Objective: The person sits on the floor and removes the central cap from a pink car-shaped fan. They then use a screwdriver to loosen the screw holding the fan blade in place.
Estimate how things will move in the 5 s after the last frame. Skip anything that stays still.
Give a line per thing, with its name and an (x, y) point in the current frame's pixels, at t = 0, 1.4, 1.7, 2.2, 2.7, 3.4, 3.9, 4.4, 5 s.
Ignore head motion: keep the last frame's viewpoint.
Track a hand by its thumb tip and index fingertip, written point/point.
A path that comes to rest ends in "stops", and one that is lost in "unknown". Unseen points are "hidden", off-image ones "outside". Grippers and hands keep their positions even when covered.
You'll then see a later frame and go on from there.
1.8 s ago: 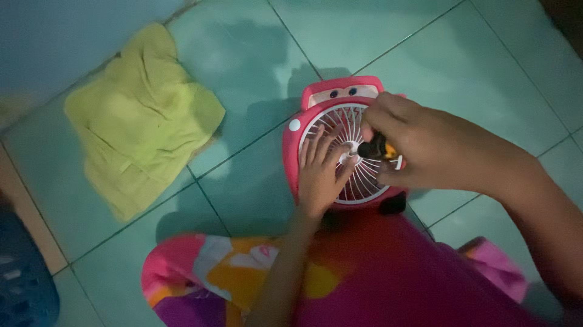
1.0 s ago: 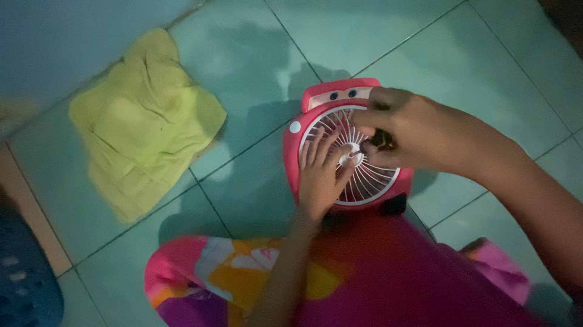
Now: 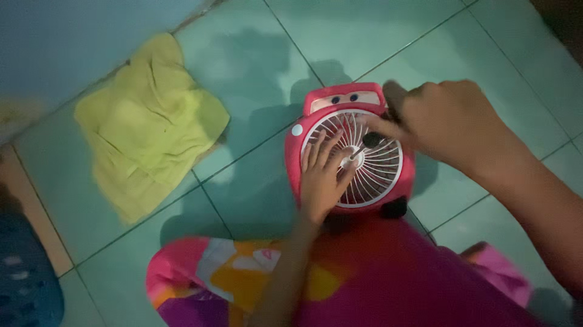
black and orange screwdriver: (375, 136) (384, 151) (368, 161) (377, 146) (384, 151) (376, 141) (384, 145) (375, 140) (387, 145)
left hand: (355, 166)/(351, 150) (357, 168)/(350, 151) (349, 170)/(348, 150) (358, 166)/(351, 152) (358, 165)/(351, 150) (359, 165)/(352, 151) (357, 166)/(338, 150) (335, 193)/(325, 198) (341, 168)/(324, 133)
right hand: (381, 132)/(408, 109) (360, 152)/(378, 140) (352, 177)/(363, 162) (380, 152)/(373, 143) (389, 165)/(398, 135) (375, 153)/(388, 127) (378, 158)/(394, 135) (389, 143)/(372, 128) (380, 155)/(393, 123)

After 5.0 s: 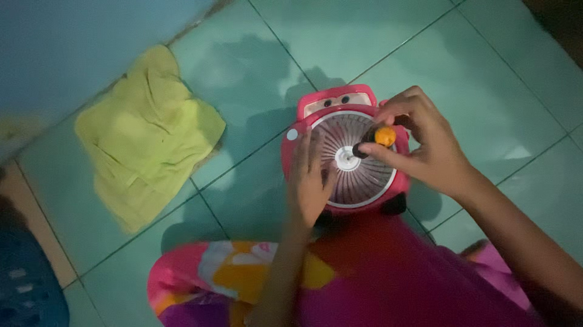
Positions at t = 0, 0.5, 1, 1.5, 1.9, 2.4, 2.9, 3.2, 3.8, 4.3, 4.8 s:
black and orange screwdriver: (373, 142) (360, 135) (361, 138) (363, 140) (350, 136) (349, 138) (350, 141) (348, 151) (363, 146) (351, 146) (352, 150)
left hand: (335, 166)/(316, 133) (339, 179)/(315, 149) (346, 183)/(313, 145) (336, 186)/(322, 140) (341, 173)/(319, 141) (343, 172)/(321, 141) (347, 163)/(336, 149) (346, 166)/(338, 153) stops
right hand: (368, 152)/(379, 120) (372, 142)/(362, 118) (377, 143)/(361, 124) (355, 142)/(359, 131) (345, 137)/(362, 106) (346, 140)/(362, 109) (345, 158)/(363, 122) (334, 168)/(348, 133) (370, 167)/(354, 132) (341, 156)/(336, 102) (344, 169)/(328, 134)

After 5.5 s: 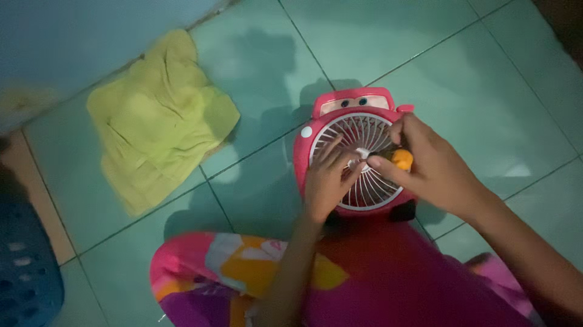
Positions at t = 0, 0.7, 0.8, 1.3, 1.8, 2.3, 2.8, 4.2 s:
black and orange screwdriver: (391, 160) (394, 151) (394, 153) (397, 148) (388, 154) (389, 166) (392, 161) (381, 154)
left hand: (363, 165)/(357, 155) (362, 163)/(358, 156) (362, 162)/(356, 154) (362, 165)/(356, 156) (362, 166)/(357, 159) (364, 165)/(340, 132) (365, 165)/(347, 139) (364, 167)/(352, 135)
right hand: (375, 161)/(399, 144) (408, 149)/(401, 151) (406, 149)/(392, 151) (405, 158)/(402, 139) (392, 168)/(397, 124) (387, 175)/(389, 164) (391, 173)/(406, 142) (367, 171)/(363, 120)

